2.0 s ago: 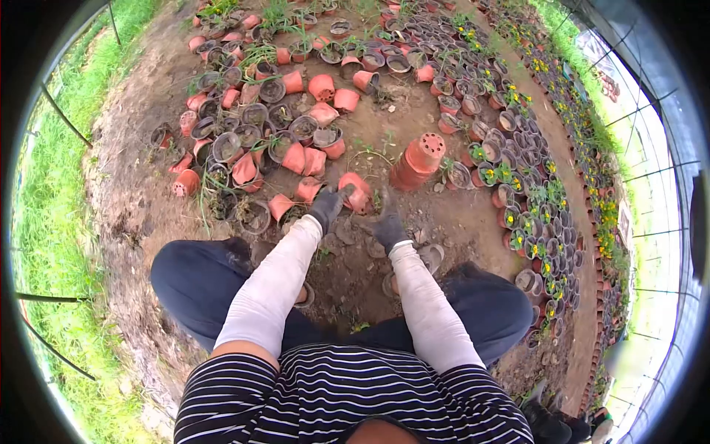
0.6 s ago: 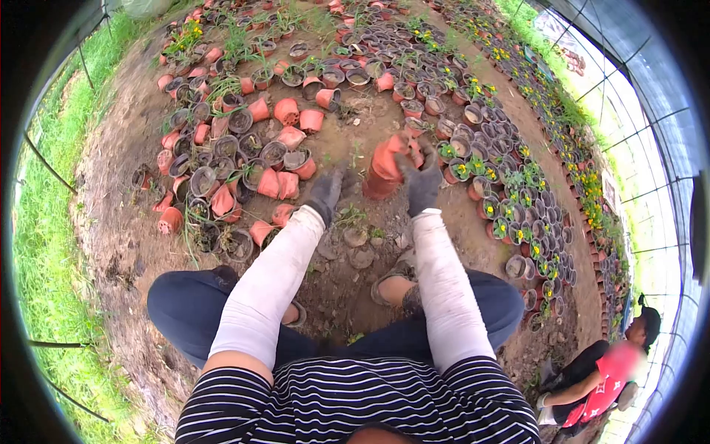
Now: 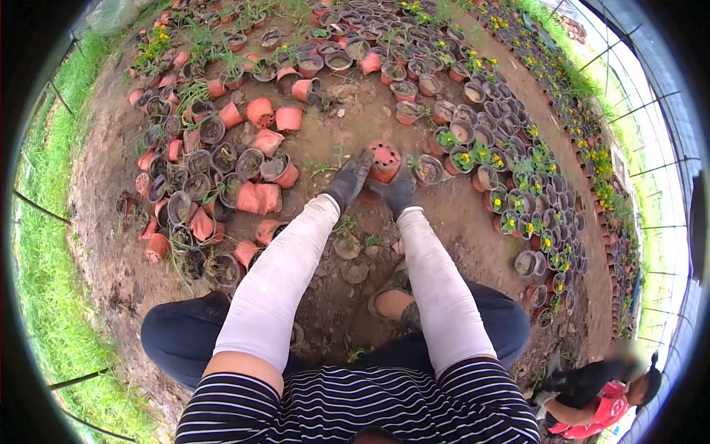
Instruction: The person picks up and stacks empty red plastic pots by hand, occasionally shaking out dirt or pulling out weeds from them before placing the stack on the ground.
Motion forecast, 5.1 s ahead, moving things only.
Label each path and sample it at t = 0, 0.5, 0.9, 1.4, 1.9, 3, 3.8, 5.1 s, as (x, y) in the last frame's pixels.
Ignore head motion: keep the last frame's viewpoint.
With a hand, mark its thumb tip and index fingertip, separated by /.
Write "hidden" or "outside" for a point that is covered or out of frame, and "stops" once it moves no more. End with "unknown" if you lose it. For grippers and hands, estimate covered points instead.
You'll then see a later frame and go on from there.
red plastic pot: (270, 232) (277, 233) (332, 248) (327, 256) (337, 269) (387, 151) (381, 159) (381, 159)
red plastic pot: (247, 254) (247, 254) (247, 254) (247, 254) (247, 254) (247, 254) (247, 254) (309, 262)
left hand: (368, 158)/(362, 148) (271, 244)/(263, 235) (308, 248)/(310, 240) (306, 251)/(309, 245) (313, 278)/(307, 269) (375, 176)/(355, 143) (268, 224)/(261, 216) (281, 262)/(273, 248)
right hand: (368, 180)/(394, 151) (376, 229)/(384, 222) (339, 242)/(327, 240) (329, 252)/(330, 242) (349, 276)/(351, 256) (407, 159)/(403, 152) (388, 219)/(392, 216) (301, 256)/(306, 248)

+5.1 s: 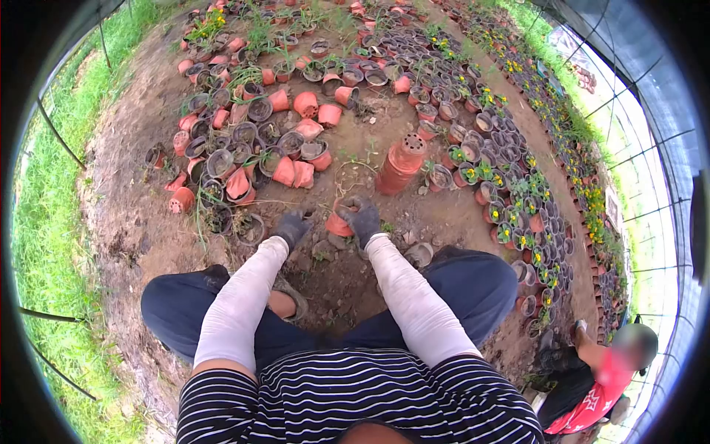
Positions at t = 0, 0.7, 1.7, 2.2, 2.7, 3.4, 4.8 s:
red plastic pot: (339, 222) (380, 135) (407, 151) (407, 151) hidden hidden hidden
red plastic pot: (250, 229) (250, 229) (319, 212) (334, 205) (419, 138) (390, 136) (388, 122)
red plastic pot: (284, 171) (284, 171) (284, 171) (284, 171) (284, 171) (289, 175) (368, 148)
left hand: (312, 222)/(306, 210) (300, 212)/(289, 203) (302, 210)/(304, 211) (309, 219)/(315, 226) (274, 132)/(270, 125) (285, 169)/(278, 172) (298, 194)/(301, 192)
right hand: (339, 210)/(342, 205) (383, 138)/(396, 127) (344, 205)/(354, 193) (332, 205)/(348, 190) (418, 131)/(436, 119) (391, 150)/(407, 128) (360, 145)/(368, 135)

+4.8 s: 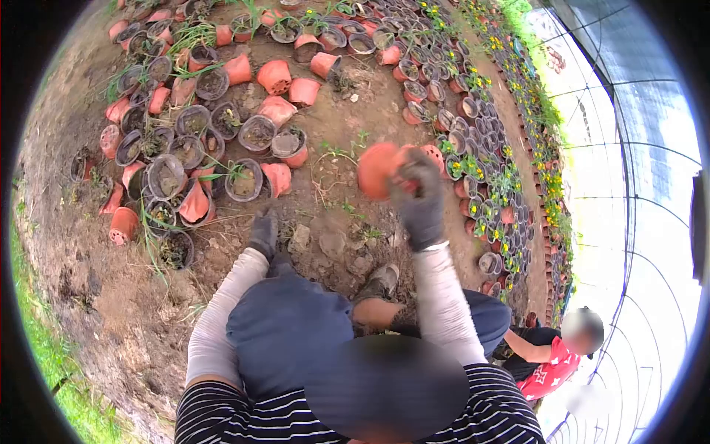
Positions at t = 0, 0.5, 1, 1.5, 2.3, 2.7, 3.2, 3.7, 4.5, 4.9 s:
red plastic pot: (383, 171) (418, 163) (420, 162) (420, 162) (420, 162) (420, 162) hidden hidden hidden hidden
dented red plastic pot: (276, 179) (278, 177) (313, 211) (318, 208) (333, 201) (412, 198) (440, 161) (424, 163) stops
red plastic pot: (291, 147) (291, 147) (291, 147) (291, 147) (291, 147) (291, 147) (291, 147) (292, 150) (302, 188) (311, 209)
left hand: (274, 209)/(276, 203) (285, 183)/(274, 176) (297, 201)/(312, 197) (305, 204)/(320, 205) (323, 222)/(318, 211) (364, 214)/(360, 186) (433, 184)/(435, 139) (317, 169)/(308, 146) (297, 175)/(297, 167) (287, 196)/(301, 194)
right hand: (389, 183)/(402, 171) (414, 172)/(436, 150) (313, 210)/(324, 187) (323, 202)/(329, 190) (349, 204)/(347, 203) (427, 213)/(432, 216) (432, 175)/(455, 157) (402, 217)/(412, 205) (338, 220)/(347, 203) (308, 220)/(321, 188)

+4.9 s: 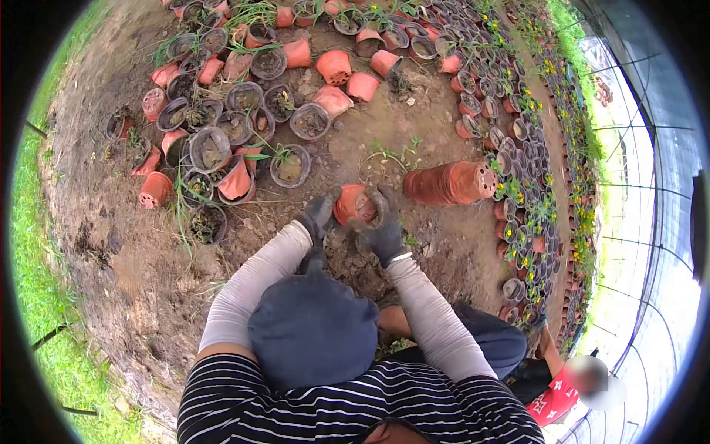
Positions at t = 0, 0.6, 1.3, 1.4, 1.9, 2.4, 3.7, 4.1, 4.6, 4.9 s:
red plastic pot: (355, 206) (372, 189) (480, 177) (480, 176) (480, 178) (480, 178) hidden hidden hidden hidden
red plastic pot: (290, 165) (290, 165) (290, 165) (290, 165) (287, 158) (351, 209) (486, 180) stops
red plastic pot: (210, 150) (210, 150) (210, 150) (210, 150) (210, 150) (210, 150) (210, 150) (208, 148) (277, 162) (339, 202)
left hand: (333, 189)/(346, 190) (331, 194)/(334, 187) (333, 195)/(324, 185) (331, 191)/(323, 182) (296, 170)/(296, 161) (332, 191)/(350, 189) (315, 199)/(318, 191) (251, 142)/(236, 124) (250, 161)/(256, 158) (319, 192)/(330, 187)
right hand: (353, 218)/(372, 189) (372, 200)/(388, 178) (470, 185)/(502, 164) (466, 185)/(508, 170) (410, 234)/(416, 225) (352, 208)/(366, 186) (472, 187)/(518, 177) (438, 229)/(451, 219) (366, 206)/(373, 187) (333, 204)/(351, 177)

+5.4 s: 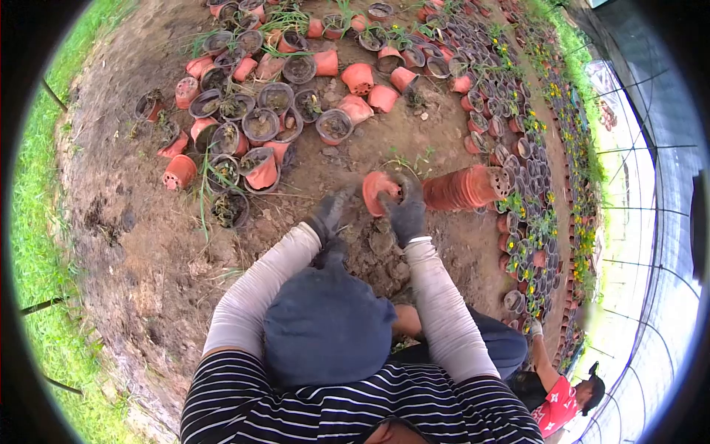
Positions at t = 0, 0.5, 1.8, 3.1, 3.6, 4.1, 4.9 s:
red plastic pot: (382, 193) (495, 181) (489, 184) hidden hidden hidden hidden
crumpled red plastic pot: (260, 169) (260, 169) (282, 170) (502, 175) (489, 184) stops
red plastic pot: hidden hidden hidden (285, 153) (279, 152) (338, 176) (387, 198)
left hand: (353, 190)/(362, 186) (358, 191)/(356, 183) (279, 170)/(274, 159) (369, 182)/(372, 177) (316, 161)/(306, 143) (311, 170)/(313, 166) (375, 206)/(379, 201)
right hand: (385, 193)/(398, 175) (492, 187)/(516, 172) (400, 229)/(403, 217) (488, 179)/(529, 167) (478, 202)/(498, 194) (407, 208)/(400, 205) (405, 187)/(406, 180)

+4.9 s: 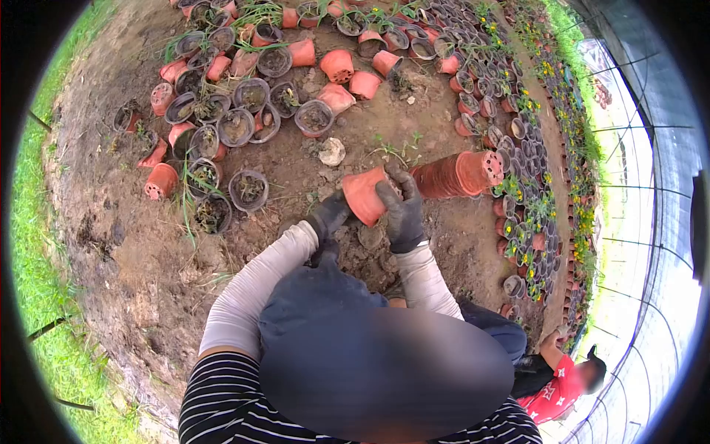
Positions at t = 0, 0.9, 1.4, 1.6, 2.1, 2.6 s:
red plastic pot: (367, 194) (486, 170) stops
red plastic pot: (248, 190) (248, 190) (267, 189) (327, 194) (349, 185) (354, 170)
left hand: (359, 201)/(363, 195) (311, 186)/(307, 180) (263, 197)/(257, 190) (303, 187)/(314, 177) (308, 181)/(322, 178) (333, 173)/(329, 165)
right hand: (387, 182)/(388, 173) (466, 180)/(503, 175) (397, 224)/(402, 214) (352, 206)/(364, 186) (354, 175)/(365, 159) (346, 209)/(351, 188)

